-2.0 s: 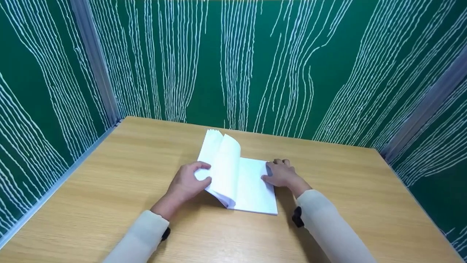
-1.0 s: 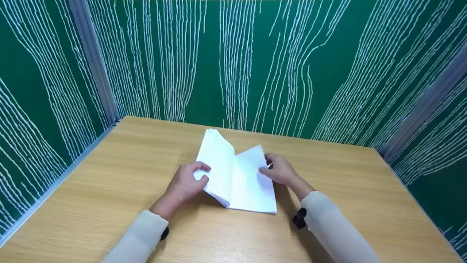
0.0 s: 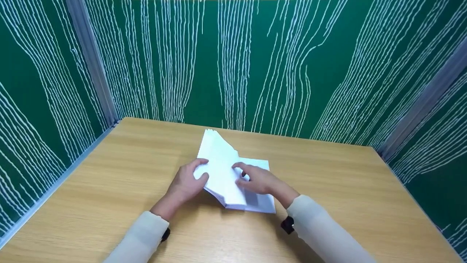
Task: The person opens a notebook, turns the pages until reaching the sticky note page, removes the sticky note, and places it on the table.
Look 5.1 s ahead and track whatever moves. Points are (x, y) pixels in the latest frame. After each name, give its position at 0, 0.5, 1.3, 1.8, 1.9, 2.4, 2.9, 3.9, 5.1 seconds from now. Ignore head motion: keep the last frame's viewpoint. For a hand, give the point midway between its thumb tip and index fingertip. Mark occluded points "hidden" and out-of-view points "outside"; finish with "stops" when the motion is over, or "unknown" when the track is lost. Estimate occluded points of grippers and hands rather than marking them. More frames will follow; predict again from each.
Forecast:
right hand: (242, 173) (238, 174) (273, 164) stops

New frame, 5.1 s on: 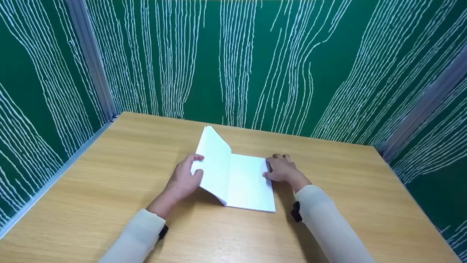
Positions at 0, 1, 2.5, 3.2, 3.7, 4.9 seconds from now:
right hand: (274, 165) (272, 163) (272, 163) (274, 162) (273, 163) (250, 166)

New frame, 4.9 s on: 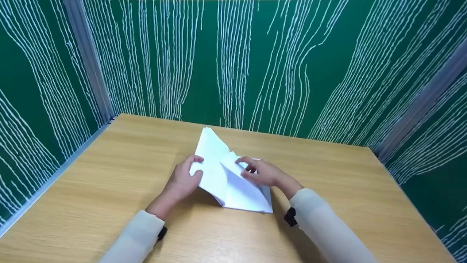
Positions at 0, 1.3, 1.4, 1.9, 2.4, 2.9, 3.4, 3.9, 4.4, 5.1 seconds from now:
right hand: (247, 167) (262, 163) (265, 164) (268, 165) (268, 164) (269, 165) (267, 159) (253, 163) (242, 170) (237, 173)

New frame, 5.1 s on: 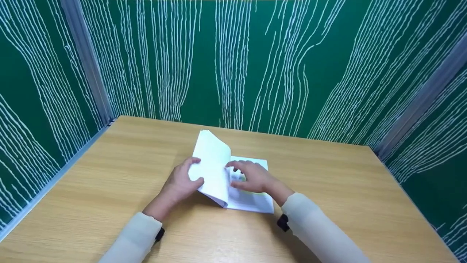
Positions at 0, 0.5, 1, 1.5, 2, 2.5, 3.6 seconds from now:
yellow sticky note: (244, 180) (244, 180) (244, 180) (248, 185) (249, 182) (249, 181) (278, 176)
left hand: (211, 168) (207, 174) (206, 190) (223, 187) (226, 189) (222, 192) (222, 192)
right hand: (237, 174) (253, 185) (253, 185) (254, 184) (255, 181) (260, 176) (290, 171)

